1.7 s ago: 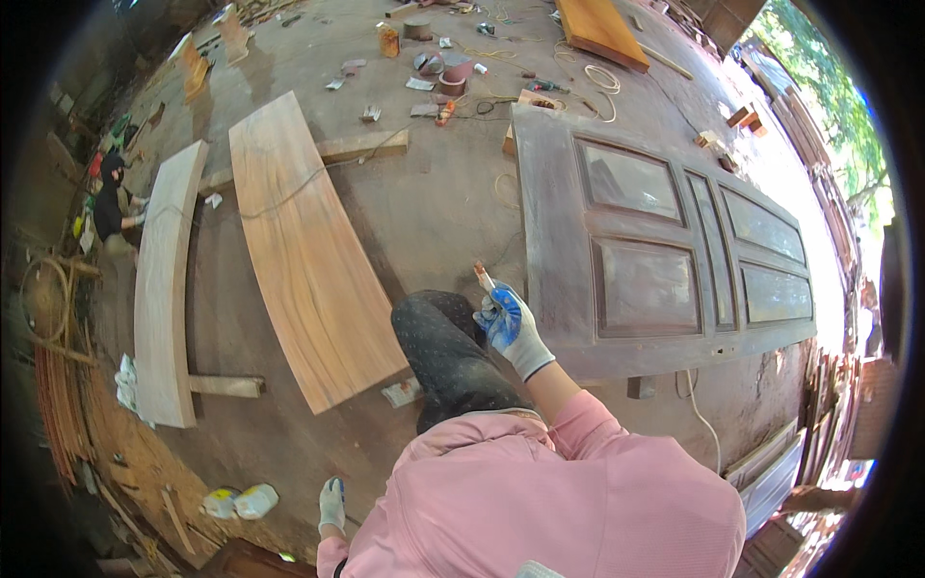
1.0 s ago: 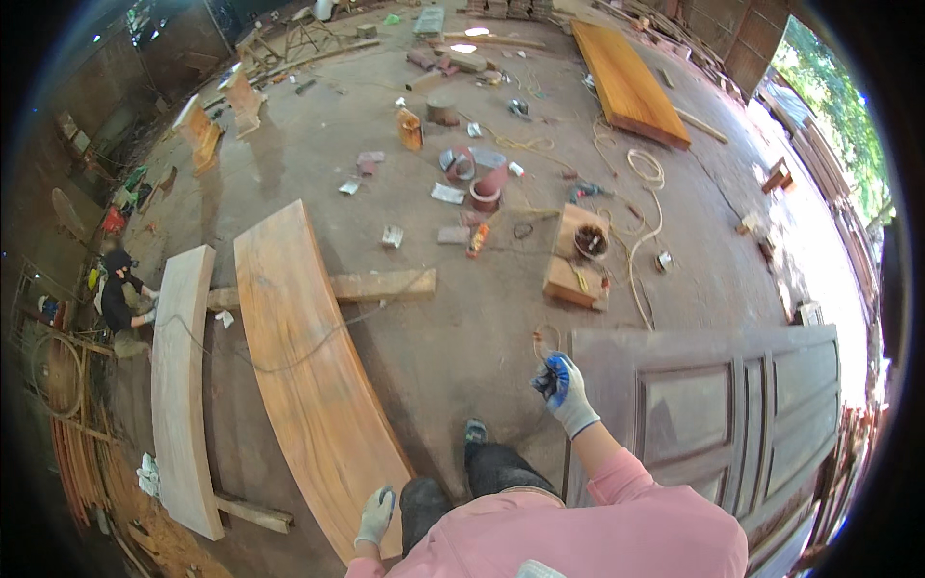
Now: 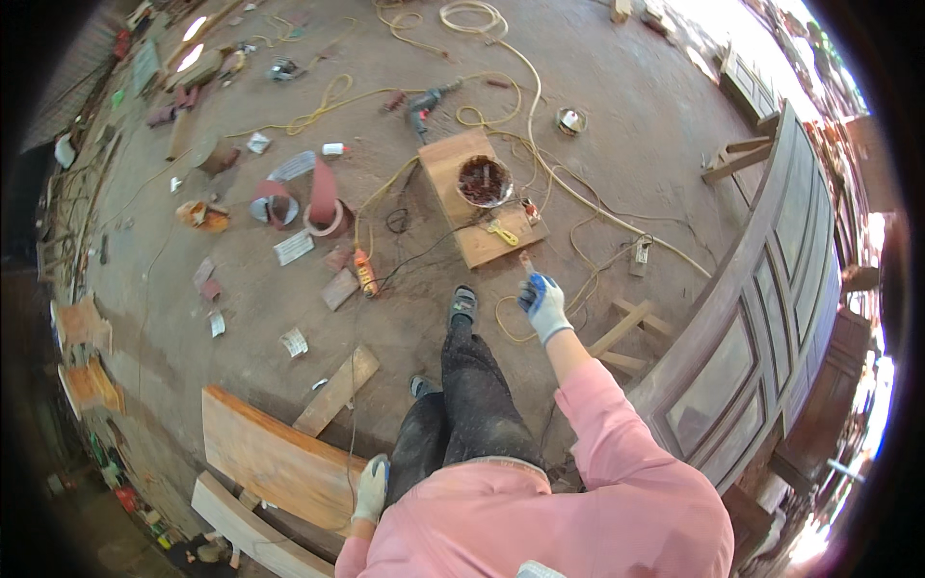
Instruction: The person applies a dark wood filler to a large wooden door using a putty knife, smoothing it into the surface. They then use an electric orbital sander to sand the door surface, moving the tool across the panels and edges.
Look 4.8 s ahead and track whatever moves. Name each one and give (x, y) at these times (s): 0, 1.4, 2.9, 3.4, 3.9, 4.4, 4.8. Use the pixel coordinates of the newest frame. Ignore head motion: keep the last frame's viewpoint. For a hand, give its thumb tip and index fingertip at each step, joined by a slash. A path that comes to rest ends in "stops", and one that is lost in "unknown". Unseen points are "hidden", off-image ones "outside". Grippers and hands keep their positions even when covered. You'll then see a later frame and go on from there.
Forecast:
left hand: (382, 464)/(384, 456) (374, 330)/(379, 318) (668, 471)/(683, 456) (686, 464)/(700, 452) (709, 452)/(715, 437) (707, 457)/(713, 444) (735, 470)/(734, 459)
right hand: (532, 273)/(533, 274) (528, 426)/(523, 421) outside outside (695, 544)/(694, 540) (732, 475)/(730, 467) (748, 460)/(746, 458)

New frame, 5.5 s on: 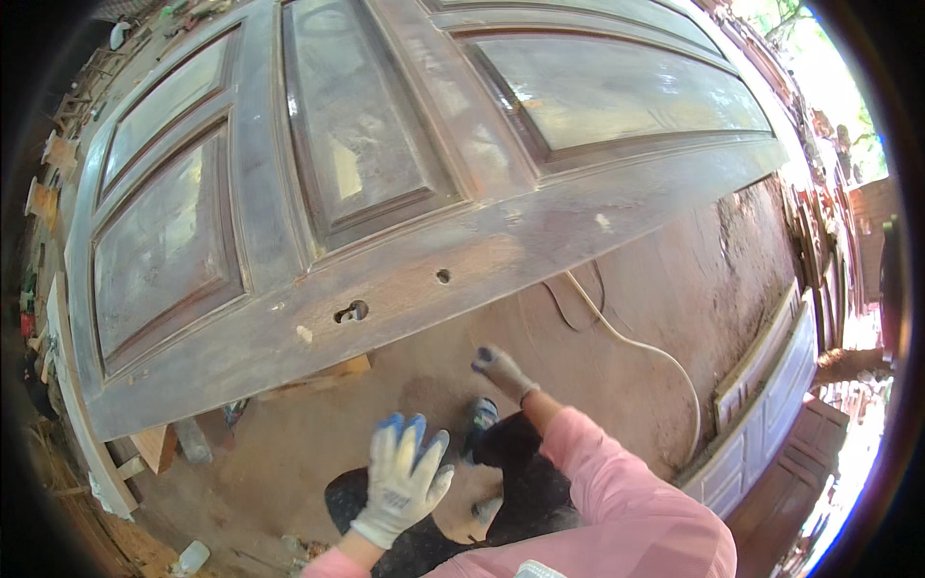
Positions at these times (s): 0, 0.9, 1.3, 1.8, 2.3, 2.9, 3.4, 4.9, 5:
blue-grey electric orbital sander: hidden (456, 269) (479, 287) (465, 326) (326, 411) (245, 439) (236, 443) (323, 431) (313, 431)
left hand: (450, 474)/(437, 441) (320, 316)/(282, 315) (322, 319)/(285, 309) (382, 390)/(313, 392) (412, 436)/(291, 419) (284, 484)/(202, 452) (265, 494)/(180, 459) (394, 457)/(288, 451) (382, 461)/(278, 453)
right hand: (470, 365)/(475, 355) (459, 272)/(472, 249) (490, 301)/(500, 271) (488, 348)/(507, 295) (388, 401)/(399, 358) (313, 435)/(280, 381) (298, 446)/(266, 383) (355, 408)/(343, 380) (353, 408)/(340, 382)

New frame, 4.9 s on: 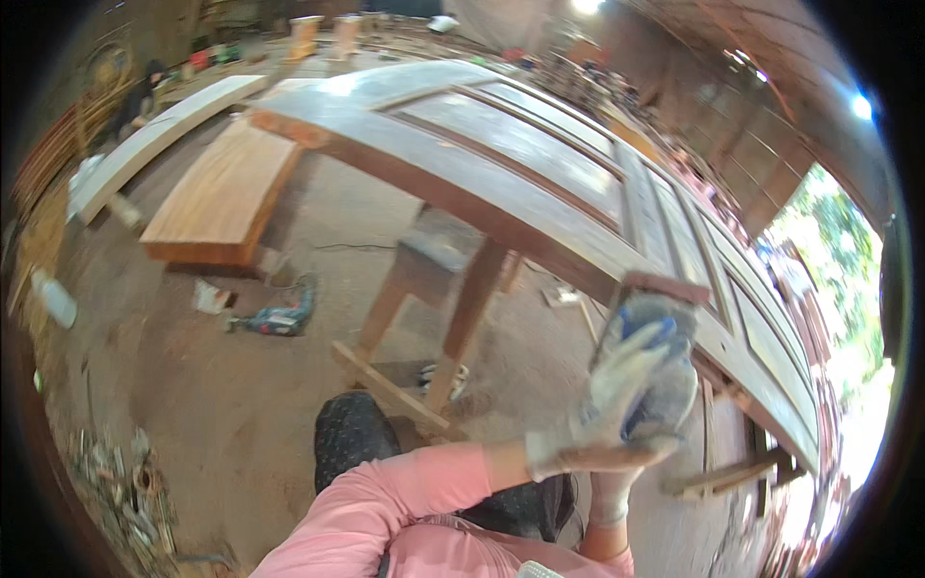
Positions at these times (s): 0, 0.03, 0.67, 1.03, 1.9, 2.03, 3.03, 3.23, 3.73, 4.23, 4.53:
blue-grey electric orbital sander: (650, 358) (647, 350) (644, 361) (618, 376) (623, 377) (634, 380) (574, 319) (584, 311) (581, 299) (552, 267) (573, 276)
left hand: (664, 429)/(668, 326) (659, 424)/(662, 318) (654, 443)/(662, 338) (620, 457)/(630, 358) (631, 460)/(602, 360) (639, 462)/(611, 357) (570, 396)/(511, 294) (584, 402)/(532, 297) (596, 391)/(554, 294) (604, 367)/(568, 275) (610, 383)/(580, 295)
right hand: (585, 401)/(623, 364) (578, 402)/(614, 365) (583, 420)/(660, 378) (562, 439)/(650, 397) (585, 449)/(659, 397) (598, 451)/(671, 397) (575, 401)/(629, 307) (582, 397)/(647, 306) (568, 382)/(653, 280) (560, 351)/(627, 245) (576, 352)/(635, 250)

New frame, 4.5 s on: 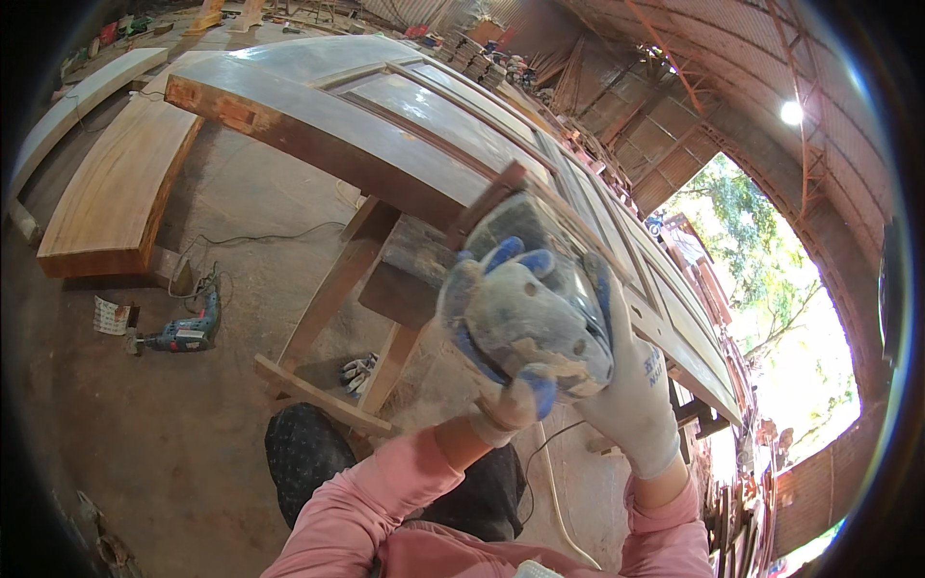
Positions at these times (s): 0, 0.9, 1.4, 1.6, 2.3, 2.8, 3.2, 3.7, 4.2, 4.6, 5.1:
blue-grey electric orbital sander: (535, 286) (568, 315) (541, 321) (531, 319) (532, 277) (435, 224) (380, 195) (412, 209) (301, 149) (188, 133) (308, 162)
left hand: (573, 381)/(535, 301) (593, 385)/(562, 303) (572, 396)/(551, 327) (571, 393)/(551, 326) (549, 340)/(493, 266) (356, 195)/(373, 149) (238, 172)/(255, 141) (369, 199)/(347, 139) (271, 111)/(265, 83) (151, 98)/(163, 78) (286, 220)/(283, 117)
right hand: (552, 363)/(606, 266) (568, 392)/(628, 301) (557, 391)/(607, 304) (573, 385)/(599, 294) (562, 353)/(609, 259) (468, 270)/(486, 165) (411, 241)/(405, 178) (467, 268)/(481, 164) (349, 237)/(404, 125) (195, 232)/(264, 144) (241, 251)/(334, 235)

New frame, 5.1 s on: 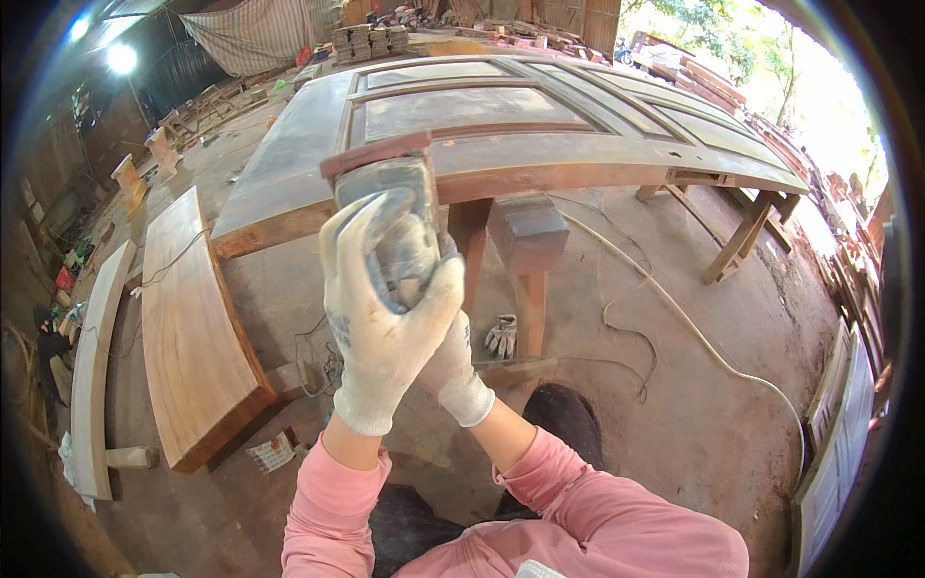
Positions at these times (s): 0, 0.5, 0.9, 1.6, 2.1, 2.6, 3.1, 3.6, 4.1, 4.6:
blue-grey electric orbital sander: (390, 217) (423, 212) (455, 199) (430, 226) (454, 193) (485, 173) (501, 171) (476, 173) (419, 231) (375, 245)
left hand: (432, 264)/(379, 201) (497, 242)/(480, 172) (519, 257)/(514, 184) (489, 274)/(485, 211) (517, 266)/(536, 208) (548, 246)/(583, 210) (557, 250)/(586, 224) (543, 247)/(569, 215) (477, 296)/(482, 236) (414, 270)/(378, 218)
right hand: (376, 315)/(432, 252) (425, 290)/(437, 252) (436, 289)/(397, 262) (399, 316)/(374, 296) (361, 318)/(328, 288) (314, 308)/(318, 254) (310, 296)/(317, 241) (281, 278)/(299, 235) (332, 334)/(336, 306) (363, 334)/(438, 260)

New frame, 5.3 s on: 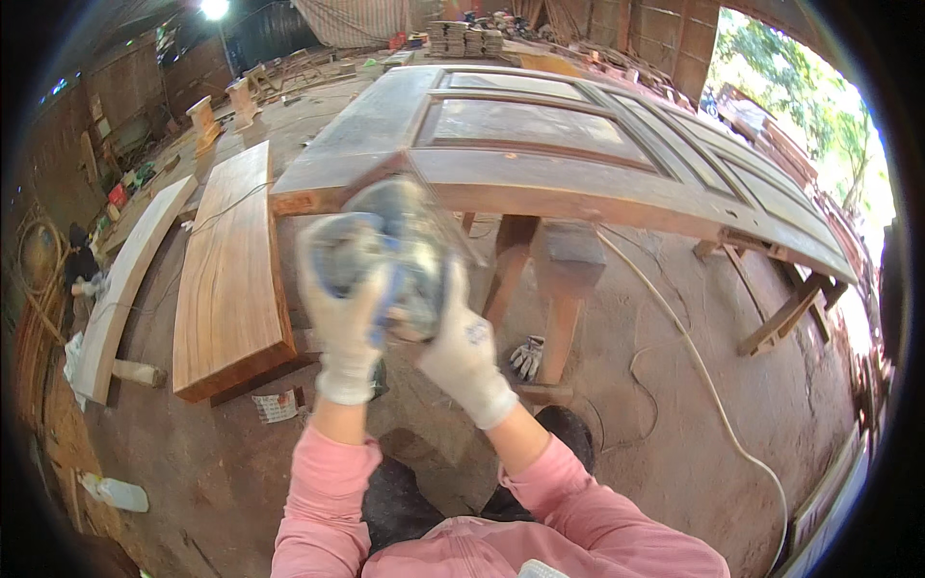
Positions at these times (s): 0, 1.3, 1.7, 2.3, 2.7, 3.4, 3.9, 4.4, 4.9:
blue-grey electric orbital sander: (387, 249) (327, 226) (417, 190) (369, 220) (276, 246) (283, 226) (285, 231) (359, 250) (344, 244)
left hand: (377, 266)/(345, 224) (306, 224)/(287, 200) (434, 204)/(402, 165) (354, 220)/(332, 191) (238, 247)/(235, 221) (240, 226)/(236, 205) (240, 226)/(237, 205) (319, 251)/(310, 227) (312, 239)/(301, 219)
right hand: (400, 327)/(453, 248) (370, 297)/(403, 217) (423, 281)/(483, 210) (382, 293)/(434, 218) (314, 304)/(339, 224) (318, 287)/(341, 208) (322, 292)/(341, 215) (374, 313)/(410, 240) (374, 306)/(411, 232)

